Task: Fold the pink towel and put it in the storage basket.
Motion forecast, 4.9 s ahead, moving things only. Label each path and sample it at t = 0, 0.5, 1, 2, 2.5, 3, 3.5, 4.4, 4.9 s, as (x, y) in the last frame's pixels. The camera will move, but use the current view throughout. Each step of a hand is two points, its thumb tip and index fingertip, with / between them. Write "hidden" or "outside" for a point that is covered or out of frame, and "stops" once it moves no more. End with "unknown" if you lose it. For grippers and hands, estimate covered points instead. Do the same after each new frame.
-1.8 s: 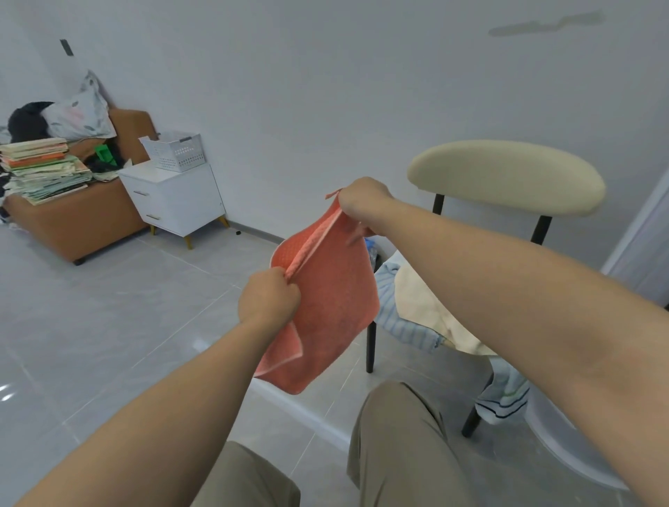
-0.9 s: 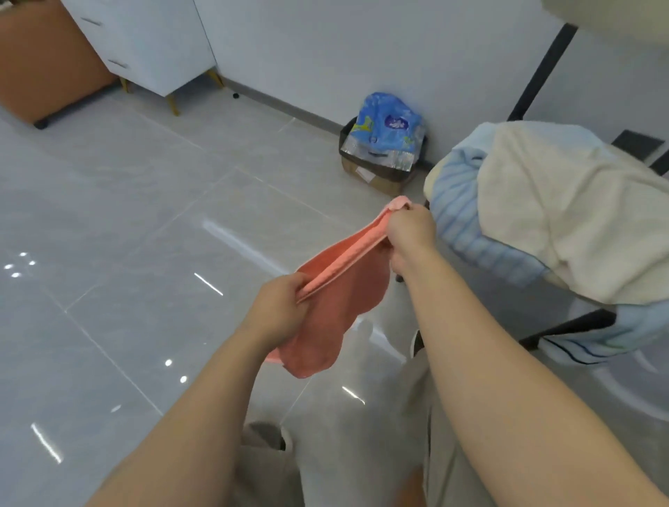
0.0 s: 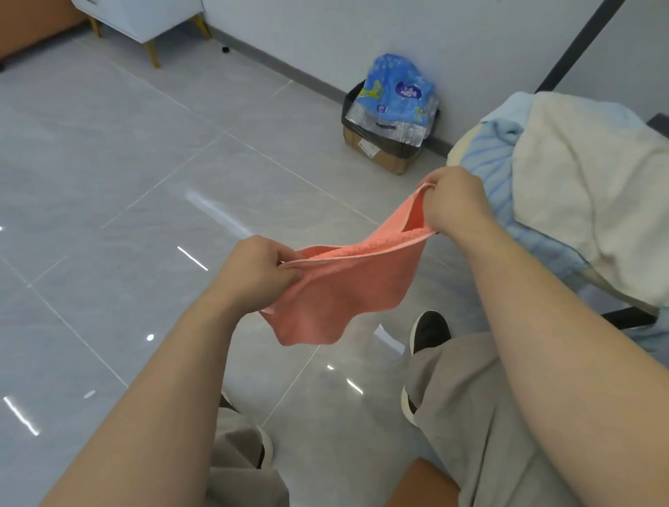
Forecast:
pink towel: (347, 276) (358, 263) (351, 264) (342, 259) (342, 259) (346, 262) (341, 255) (331, 254) (320, 293)
left hand: (299, 268)/(313, 265) (298, 248)/(311, 251) (266, 250)/(281, 242) (227, 263)/(250, 261) (234, 253)/(257, 251) (249, 251)/(240, 263) (236, 248)/(244, 239) (253, 203)/(252, 193) (332, 234)/(312, 224)
right hand: (428, 193)/(420, 187) (439, 197)/(429, 191) (453, 213)/(445, 204) (450, 208)/(441, 206) (452, 190)/(453, 191) (459, 190)/(458, 191) (461, 196)/(454, 199) (448, 236)/(448, 247) (329, 241)/(325, 236)

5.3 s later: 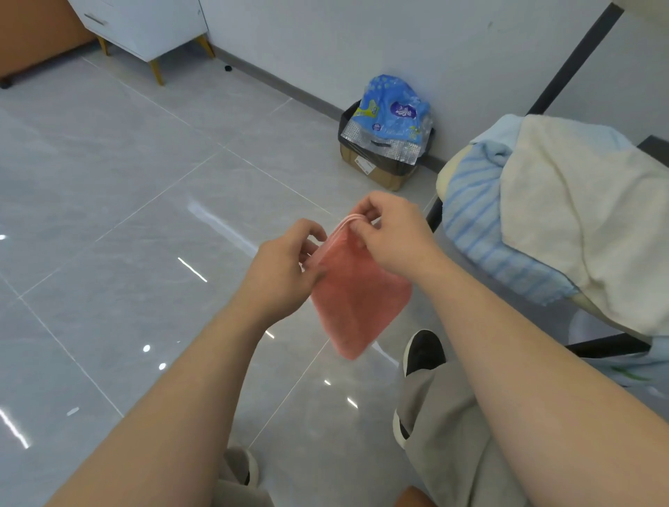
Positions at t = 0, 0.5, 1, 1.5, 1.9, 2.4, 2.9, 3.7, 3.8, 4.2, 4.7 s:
pink towel: (355, 291) (338, 279) (346, 287) (349, 279) (346, 279) (334, 267) (331, 266) (315, 261) (315, 263) (306, 294) (285, 319)
left hand: (324, 266)/(326, 244) (333, 252)/(335, 238) (330, 254)/(333, 250) (340, 258)/(319, 273) (317, 277)/(295, 292) (232, 278)/(248, 272) (240, 248)/(236, 247) (214, 230)/(214, 260) (234, 227)/(218, 264) (251, 271)/(225, 264) (236, 265)/(246, 250)
right hand: (355, 218)/(351, 222) (364, 213)/(360, 214) (364, 216)/(358, 218) (383, 205)/(380, 208) (404, 200)/(400, 203) (424, 201)/(417, 199) (439, 209)/(426, 203) (408, 194)/(404, 227) (384, 203)/(404, 233) (333, 290)/(370, 247) (347, 306)/(325, 312)

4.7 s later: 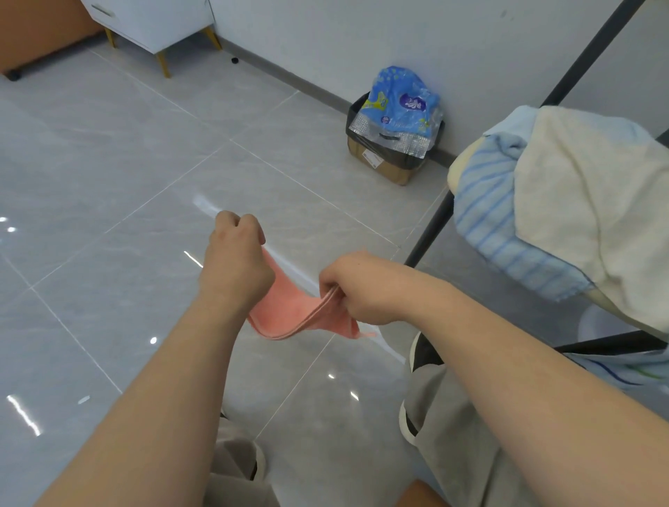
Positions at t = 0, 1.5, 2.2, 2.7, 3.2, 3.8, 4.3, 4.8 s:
pink towel: (295, 312) (332, 298) (325, 283) (331, 283) (348, 298) (333, 300) (326, 298) (297, 294)
left hand: (245, 257)/(256, 242) (320, 254)/(312, 230) (266, 264)/(286, 261) (300, 276)/(299, 272) (328, 280)/(324, 259) (321, 260)/(328, 255) (296, 257)/(316, 250) (255, 247)/(285, 235)
right hand: (357, 299)/(335, 305) (328, 247)/(332, 241) (359, 248)/(360, 239) (380, 247)/(363, 249) (340, 254)/(338, 251) (343, 273)/(342, 270) (351, 289)/(346, 272) (352, 325)/(345, 317)

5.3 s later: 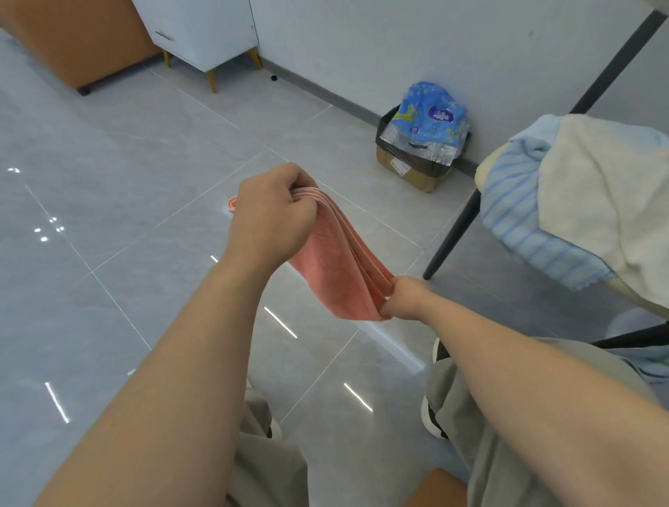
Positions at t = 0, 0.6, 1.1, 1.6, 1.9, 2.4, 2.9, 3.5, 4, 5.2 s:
pink towel: (334, 261) (327, 259) (324, 250) (334, 241) (335, 243) (327, 240) (328, 233) (339, 226) (353, 198) (360, 235)
left hand: (295, 200)/(315, 192) (280, 197)/(299, 186) (236, 219)/(243, 206) (245, 219)/(254, 206) (242, 221)/(250, 208) (220, 224)/(233, 207) (218, 220)/(217, 214) (237, 218)/(239, 211) (244, 177)/(243, 185) (291, 214)/(285, 197)
right hand: (385, 312)/(383, 301) (395, 305)/(386, 297) (430, 258)/(421, 262) (441, 244)/(435, 248) (440, 250)/(435, 254) (430, 233)/(435, 234) (427, 208)/(434, 202) (421, 191)/(422, 187) (464, 140)/(463, 139) (428, 196)/(431, 178)

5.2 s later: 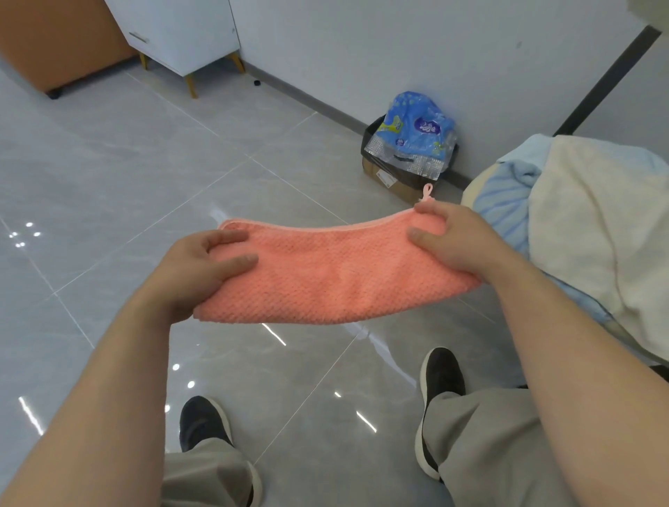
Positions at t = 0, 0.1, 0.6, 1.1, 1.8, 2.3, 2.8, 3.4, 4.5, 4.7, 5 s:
pink towel: (334, 274) (337, 275) (336, 293) (339, 296) (333, 296) (343, 292) (327, 296) (316, 298) (341, 311) (342, 316) (337, 328)
left hand: (254, 253)/(249, 232) (260, 265)/(251, 238) (321, 299)/(302, 241) (346, 300)/(338, 240) (333, 295)/(335, 233) (313, 290)/(322, 261) (293, 278)/(312, 253) (286, 297)/(284, 301) (319, 301)/(326, 295) (320, 302)/(325, 297) (333, 296)/(334, 298)
right hand: (409, 229)/(414, 207) (407, 234)/(414, 205) (363, 270)/(354, 216) (351, 280)/(327, 236) (359, 291)/(341, 239) (375, 279)/(375, 282) (334, 264)/(337, 262) (330, 261)/(326, 250) (343, 247)/(359, 254) (339, 260)/(350, 260) (331, 286)/(345, 276)

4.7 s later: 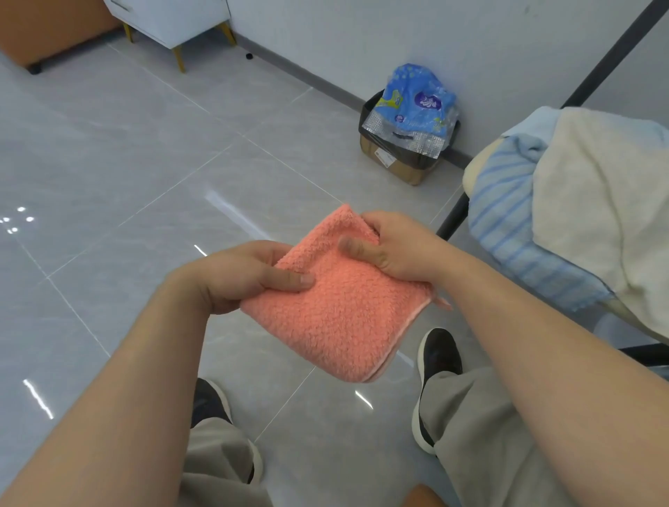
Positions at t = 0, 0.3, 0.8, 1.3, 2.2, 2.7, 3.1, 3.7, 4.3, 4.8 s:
pink towel: (339, 297) (334, 309) (321, 233) (329, 249) (330, 230) (333, 236) (329, 262) (309, 324) outside hidden
left hand: (316, 283)/(322, 278) (329, 276)/(331, 279) (291, 216)/(299, 223) (293, 251)/(291, 244) (295, 202)/(290, 224) (302, 216)/(270, 221) (303, 277)/(296, 235) (280, 347)/(282, 333) outside unknown
right hand: (336, 238)/(347, 239) (328, 266)/(342, 256) (377, 182)/(359, 204) (363, 252)/(367, 240) (353, 199)/(362, 218) (356, 208)/(362, 212) (352, 252)/(356, 210) (319, 322)/(329, 303) outside unknown

